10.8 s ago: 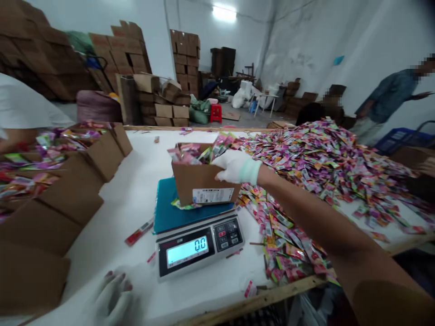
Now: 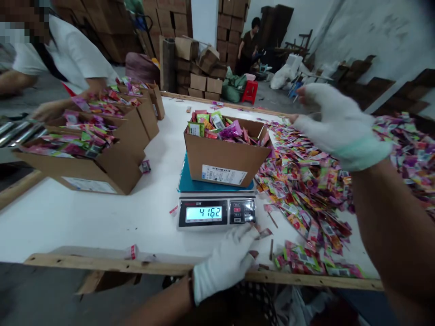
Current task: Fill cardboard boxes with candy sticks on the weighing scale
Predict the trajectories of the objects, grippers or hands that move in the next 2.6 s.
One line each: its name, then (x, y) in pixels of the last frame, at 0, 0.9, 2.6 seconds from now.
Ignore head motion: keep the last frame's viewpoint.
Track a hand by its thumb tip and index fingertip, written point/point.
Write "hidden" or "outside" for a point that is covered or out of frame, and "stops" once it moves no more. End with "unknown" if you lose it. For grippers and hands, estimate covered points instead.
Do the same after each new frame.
left hand: (250, 254)/(259, 236) (211, 251)/(218, 245) (208, 174)/(211, 154)
right hand: (293, 119)/(295, 91) (323, 105)/(326, 88) (285, 143)/(289, 128)

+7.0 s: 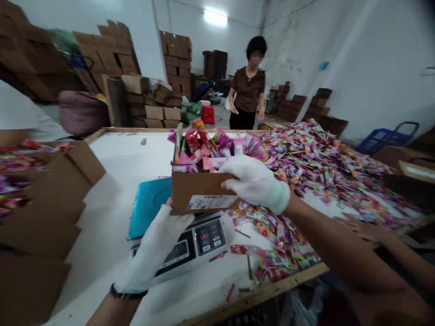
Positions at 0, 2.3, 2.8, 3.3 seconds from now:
cardboard box of candy sticks: (212, 179) (175, 185) stops
handful of candy sticks: hidden (184, 128) (211, 98) hidden
left hand: (167, 202)/(179, 203) (114, 305)/(117, 293) (114, 305)/(118, 294) (120, 303)/(122, 294)
right hand: (222, 183)/(217, 177) (185, 127)/(182, 123) (207, 90)/(203, 85) unknown

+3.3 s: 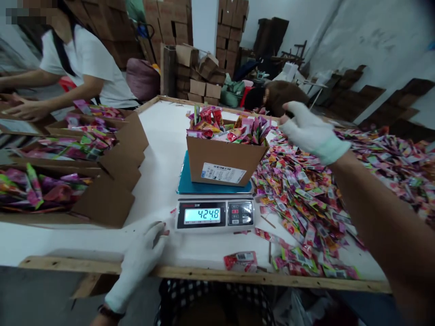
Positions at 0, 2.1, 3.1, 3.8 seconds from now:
bunch of orange and pink candy sticks: hidden (346, 129) (270, 97) (261, 129)

